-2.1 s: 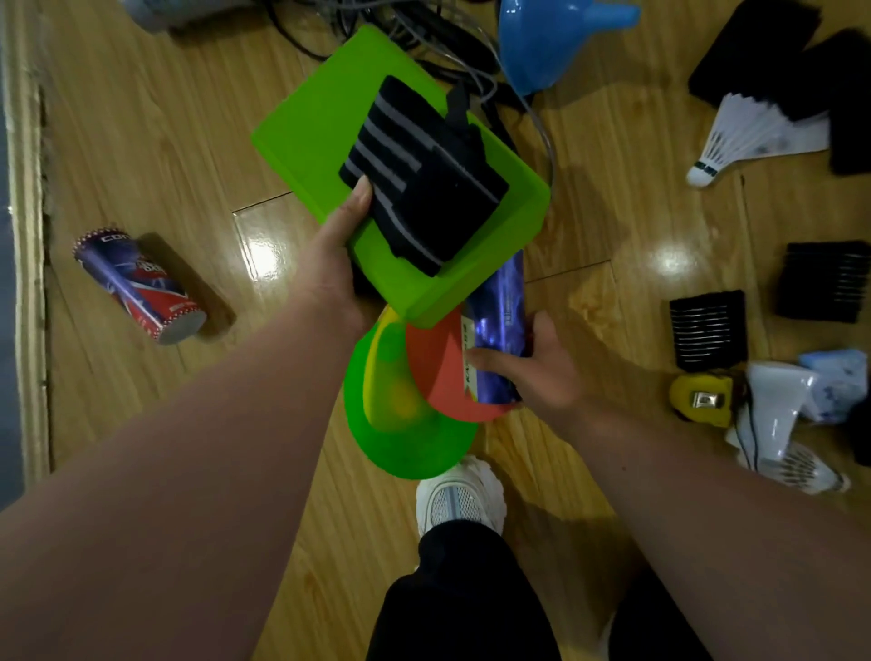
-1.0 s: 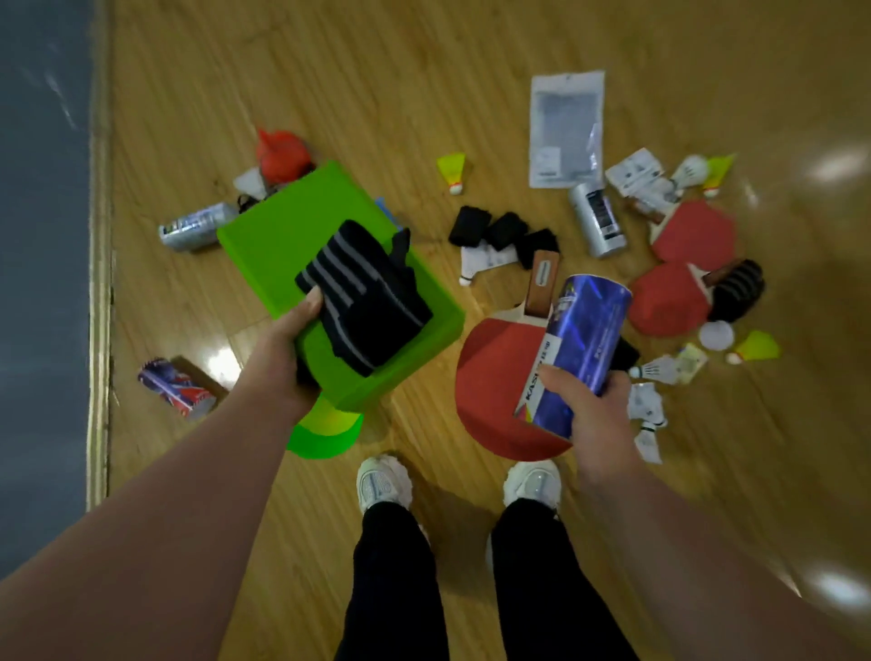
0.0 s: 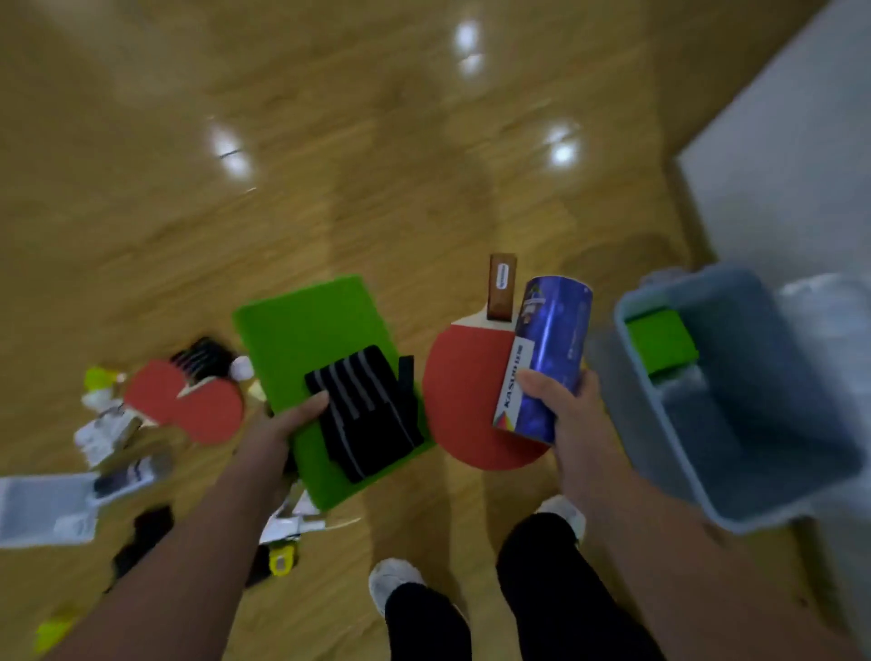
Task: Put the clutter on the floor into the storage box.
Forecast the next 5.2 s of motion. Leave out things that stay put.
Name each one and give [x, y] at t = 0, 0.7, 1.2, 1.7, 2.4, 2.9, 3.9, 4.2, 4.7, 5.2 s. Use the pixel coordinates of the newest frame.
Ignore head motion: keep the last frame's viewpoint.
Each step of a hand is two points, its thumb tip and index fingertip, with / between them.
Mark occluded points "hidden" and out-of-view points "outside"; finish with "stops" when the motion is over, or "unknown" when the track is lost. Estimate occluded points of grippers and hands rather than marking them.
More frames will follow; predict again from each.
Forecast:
green foam block: [331, 384] [785, 360] [754, 328] [673, 335] [712, 331] [824, 301] hidden hidden hidden hidden
black wrist wrap with grey stripes: [365, 412] [786, 397] [746, 359] [660, 355] [697, 346] [812, 312] hidden hidden hidden hidden
red table tennis paddle: [479, 393] outside [806, 428] [695, 410] [701, 410] [701, 410] hidden hidden hidden hidden
blue shuttlecock tube: [546, 358] outside [834, 452] [715, 422] [739, 390] [850, 346] hidden hidden hidden hidden
left hand: [330, 403]/[322, 382] [812, 367]/[758, 336] [790, 332]/[726, 302] [675, 335]/[661, 313] [725, 326]/[722, 307] [834, 275]/[843, 280] [210, 380]/[223, 369] outside/[8, 502] [6, 577]/[12, 561] [216, 530]/[215, 522]
right hand: [516, 375]/[541, 362] outside [826, 426]/[827, 463] [703, 409]/[715, 431] [750, 386]/[748, 403] outside/[868, 328] [264, 331]/[267, 333] [76, 437]/[84, 444] [39, 495]/[50, 498] [226, 475]/[228, 480]

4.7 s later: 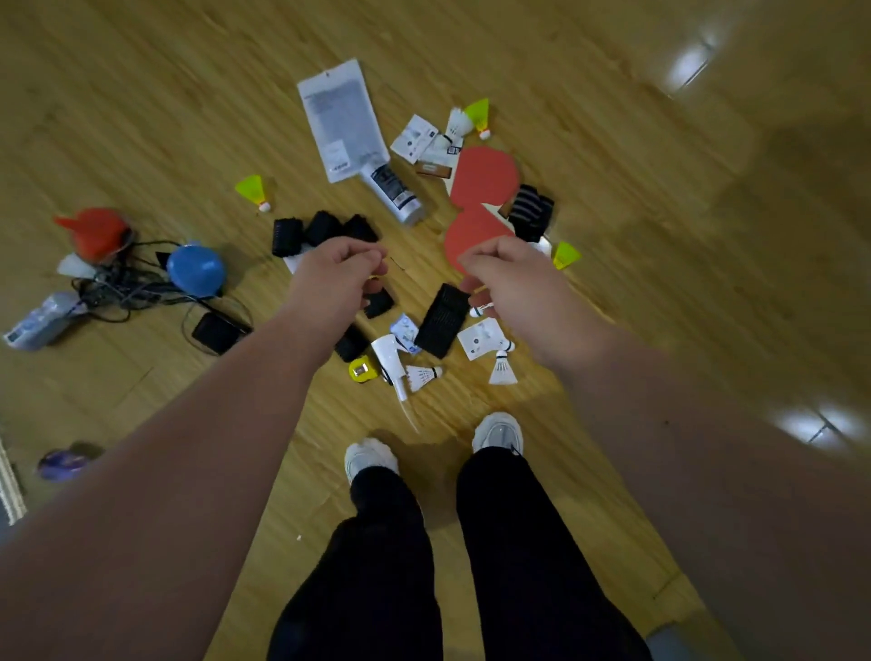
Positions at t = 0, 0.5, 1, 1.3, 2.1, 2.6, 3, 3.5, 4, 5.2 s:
long black ribbed bandage: [442, 320] [442, 320] [443, 312] [469, 303] [476, 297] [465, 314] [477, 316] [480, 310] [457, 324] [499, 365]
white spray nozzle: [391, 361] [391, 361] [389, 371] [386, 366] [384, 362] [388, 362] [391, 362] [431, 394] [413, 364] [442, 374]
blue tissue pack: [406, 334] [406, 334] [406, 334] [406, 334] [406, 334] [422, 348] [406, 319] [423, 349] [417, 311] [458, 321]
white shuttlecock: [423, 376] [423, 376] [423, 376] [423, 376] [423, 376] [423, 376] [423, 376] [423, 376] hidden [438, 308]
left hand: [368, 250]/[386, 250] [386, 318]/[390, 311] [396, 340]/[385, 329] [390, 331]/[382, 320] [398, 330]/[391, 325] [405, 357]/[413, 325] [407, 329]/[394, 329] [429, 358]/[417, 358] [414, 320]/[406, 318] [451, 329]/[445, 327]
right hand: [466, 254]/[460, 260] [437, 307]/[434, 312] [453, 312]/[461, 314] [467, 300]/[480, 298] [479, 302]/[499, 292] [467, 324]/[475, 317] [478, 324]/[485, 315] [481, 321]/[484, 316] [456, 334]/[458, 331] [508, 364]/[513, 361]

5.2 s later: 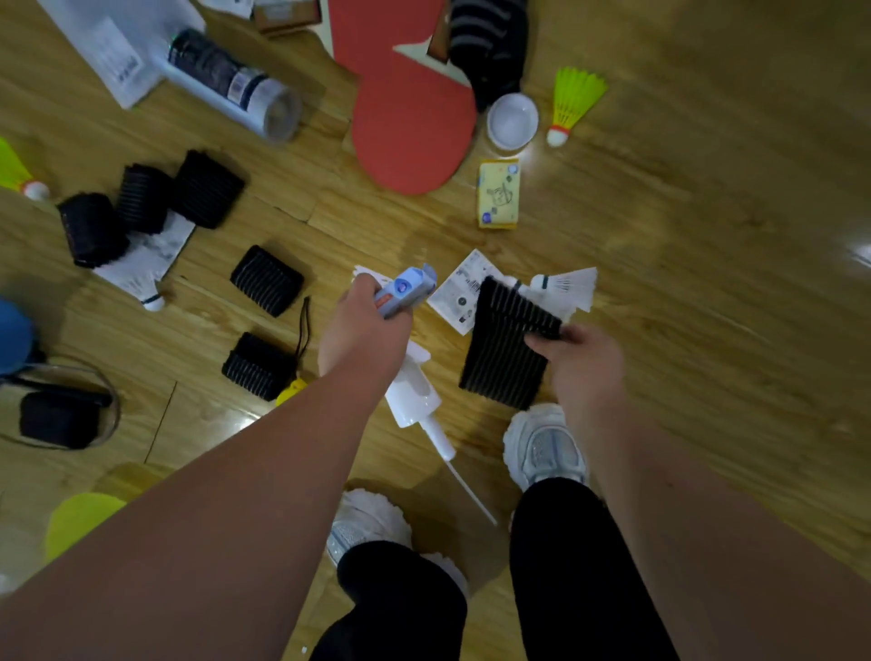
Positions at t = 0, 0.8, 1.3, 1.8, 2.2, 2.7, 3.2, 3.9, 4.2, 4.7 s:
long black ribbed bandage: [509, 342] [517, 272] [619, 260] hidden hidden outside outside hidden hidden hidden
white spray nozzle: [411, 391] [436, 335] [480, 384] hidden hidden outside outside outside hidden hidden
blue tissue pack: [406, 289] [435, 241] [501, 216] hidden hidden outside outside hidden hidden hidden
white shuttlecock: [365, 277] [411, 230] [457, 178] hidden hidden outside outside hidden hidden hidden
white shuttlecock: hidden [528, 220] [700, 185] hidden hidden outside hidden hidden hidden hidden
white shuttlecock: [568, 288] [652, 248] [751, 201] hidden hidden hidden hidden hidden hidden hidden
left hand: [401, 306]/[389, 307] [434, 258]/[417, 261] [481, 237]/[457, 244] unknown
right hand: [524, 335]/[532, 328] [529, 252]/[539, 250] [671, 266]/[689, 254] unknown

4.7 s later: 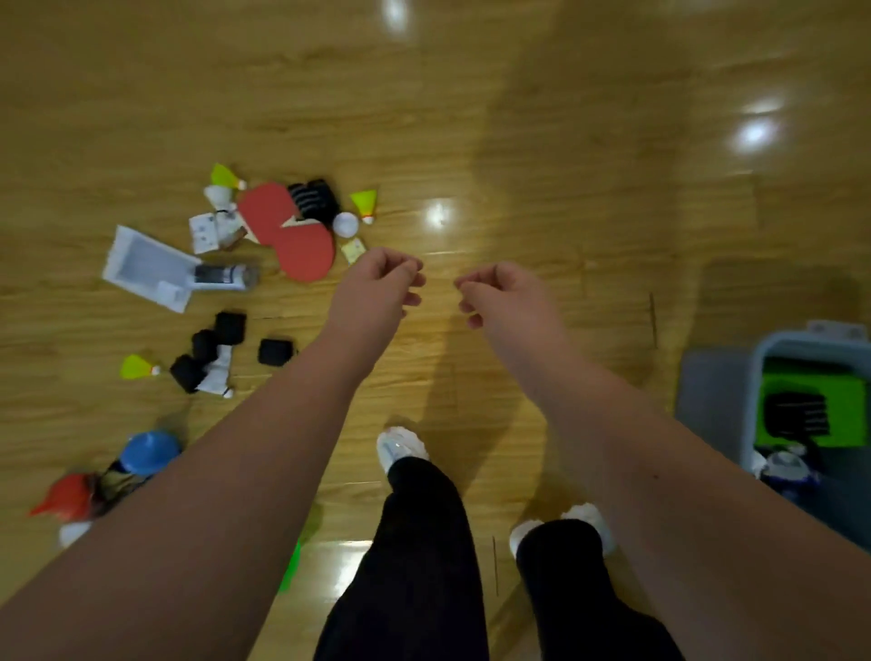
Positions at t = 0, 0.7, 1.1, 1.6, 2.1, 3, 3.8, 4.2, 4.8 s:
red table tennis paddle: [303, 251] [303, 251] [303, 251] [303, 251] [309, 246] [273, 205] [266, 198] [259, 194] [263, 183]
red table tennis paddle: [267, 211] [267, 211] [267, 211] [267, 211] [267, 211] [267, 211] [229, 189] [217, 194] [224, 186]
black wrist wrap with grey stripes: [314, 200] [314, 200] [314, 200] [314, 200] [321, 202] [318, 182] [354, 208] [339, 199] [341, 246]
left hand: [410, 263]/[422, 267] [120, 175]/[128, 168] [183, 117]/[184, 114] [278, 189]/[275, 189] [312, 236]/[292, 234] [257, 205]/[252, 213] [255, 184]/[247, 190] [241, 180]/[234, 190] [248, 176]/[241, 179]
right hand: [463, 285]/[455, 285] [212, 170]/[193, 165] [235, 103]/[220, 97] [292, 163]/[303, 164] [320, 200]/[325, 196] [315, 179]/[325, 181] [344, 199]/[370, 210] [334, 193]/[362, 188] [333, 240]/[358, 231]

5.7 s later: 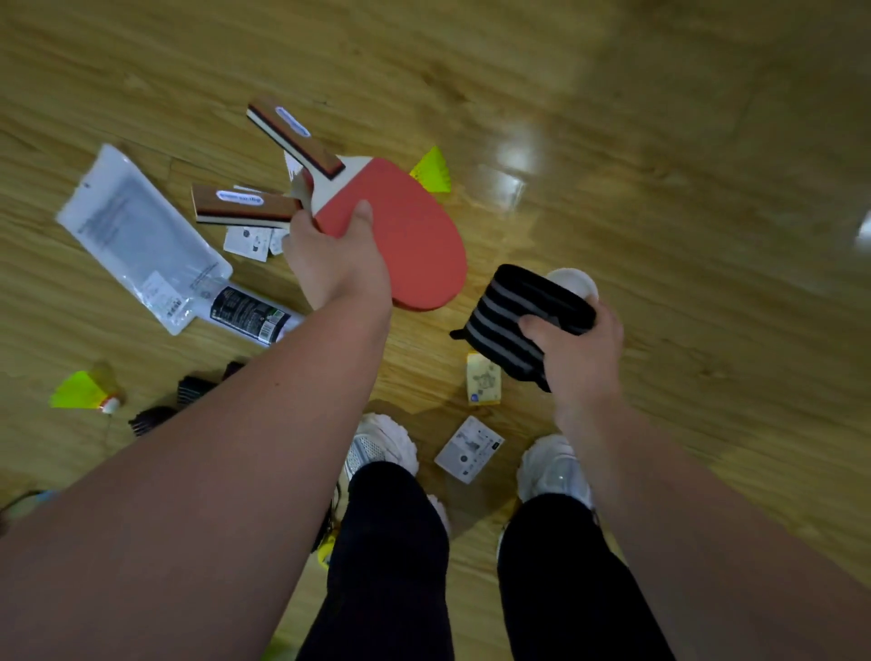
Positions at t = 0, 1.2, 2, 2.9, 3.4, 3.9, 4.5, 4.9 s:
red table tennis paddle: [396, 232] hidden outside outside hidden hidden hidden hidden
red table tennis paddle: [290, 211] hidden outside hidden hidden hidden hidden hidden
black wrist wrap with grey stripes: [525, 324] hidden outside hidden hidden hidden hidden hidden

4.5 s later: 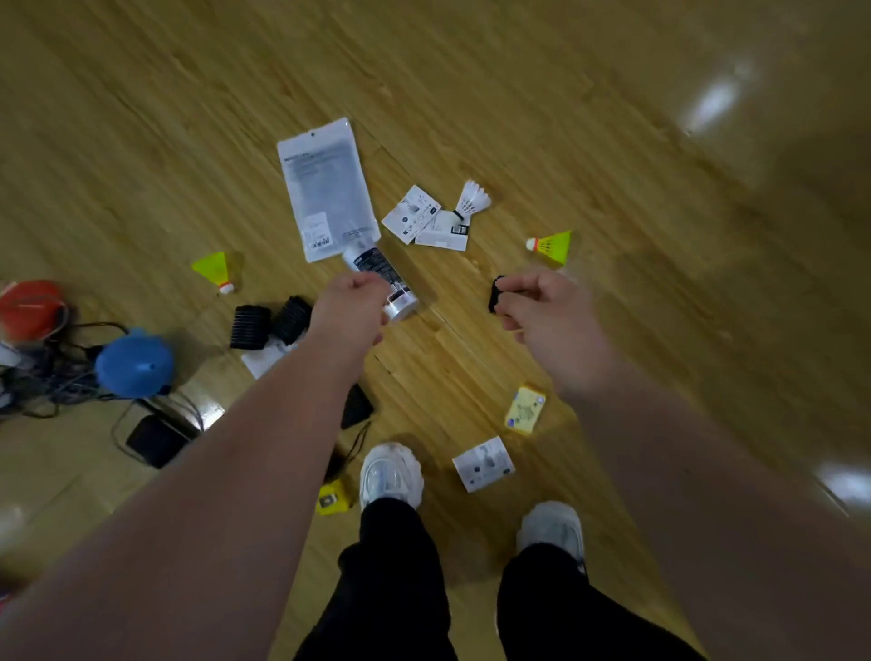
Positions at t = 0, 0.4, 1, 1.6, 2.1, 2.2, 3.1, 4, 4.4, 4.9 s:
yellow shuttlecock: [551, 247] [551, 247] [551, 247] [551, 247] [551, 247] [551, 247] [569, 228] [709, 202] hidden hidden
white shuttlecock: [470, 202] [470, 202] [470, 202] [470, 202] [483, 216] [485, 219] [510, 247] [600, 254] hidden hidden
silver tube with black label: [380, 277] [379, 272] [426, 212] [426, 219] [426, 201] [430, 203] [495, 207] [531, 252] hidden hidden
folded black ribbed band: [498, 294] [505, 297] [489, 269] [503, 233] [483, 212] [488, 217] [536, 254] [622, 260] hidden hidden
white printed paper cards: [425, 221] [425, 221] [425, 221] [456, 222] [448, 223] [453, 220] [472, 190] [488, 216] hidden hidden
left hand: [381, 284]/[383, 277] [408, 266]/[363, 273] [450, 217]/[415, 214] [444, 228]/[420, 217] [437, 218]/[426, 202] [440, 219]/[431, 205] [503, 227]/[486, 202] [564, 284]/[507, 254] unknown
right hand: [500, 297]/[494, 287] [502, 280]/[504, 261] [489, 252]/[497, 257] [499, 217]/[508, 224] [480, 195]/[492, 198] [485, 201]/[492, 206] [542, 237]/[552, 237] [664, 224]/[679, 219] unknown

